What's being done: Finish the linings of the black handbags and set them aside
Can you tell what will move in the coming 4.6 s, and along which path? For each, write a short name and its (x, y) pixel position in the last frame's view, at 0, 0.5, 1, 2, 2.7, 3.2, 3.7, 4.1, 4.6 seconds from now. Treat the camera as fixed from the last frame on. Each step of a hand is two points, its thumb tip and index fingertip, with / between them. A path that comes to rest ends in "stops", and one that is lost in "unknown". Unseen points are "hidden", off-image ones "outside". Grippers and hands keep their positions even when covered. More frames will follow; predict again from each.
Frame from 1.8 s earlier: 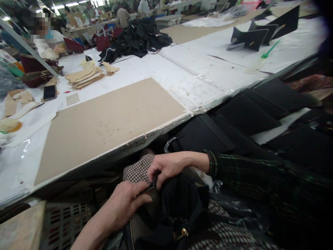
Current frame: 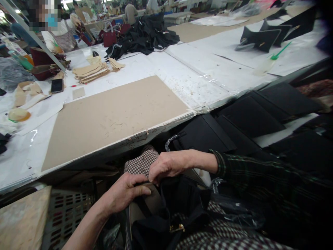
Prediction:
black handbag with gold clasp: (168, 214) (169, 213) (165, 215) (169, 210) (165, 212) (164, 218) (161, 219) (166, 221) (167, 225)
left hand: (151, 191)/(154, 193) (150, 184)/(148, 190) (148, 197)/(150, 185) (148, 185)/(148, 192) (148, 193)/(152, 187) (142, 192)/(143, 197) (141, 192)/(138, 196) (143, 190)/(139, 195) (144, 187)/(137, 182)
right hand: (159, 183)/(157, 187) (157, 183)/(155, 182) (155, 181)/(146, 172) (162, 192)/(151, 182) (155, 189)/(148, 187) (149, 188)/(145, 183) (149, 190)/(144, 186) (152, 189)/(151, 186) (149, 186)/(152, 187)

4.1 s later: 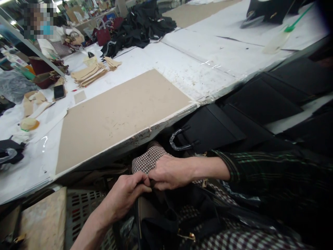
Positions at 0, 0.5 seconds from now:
left hand: (149, 188)/(146, 193) (150, 185)/(143, 180)

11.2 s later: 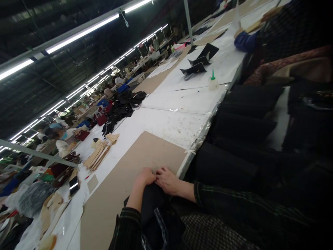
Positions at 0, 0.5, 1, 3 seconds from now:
black handbag with gold clasp: (156, 215) (158, 217) (149, 227) (142, 225)
left hand: (156, 175)/(154, 173) (153, 178)/(151, 176) (129, 189)/(129, 190) (128, 231)/(126, 224)
right hand: (160, 185)/(159, 185) (175, 185)/(170, 186) (166, 206)/(163, 210) (151, 216)/(154, 216)

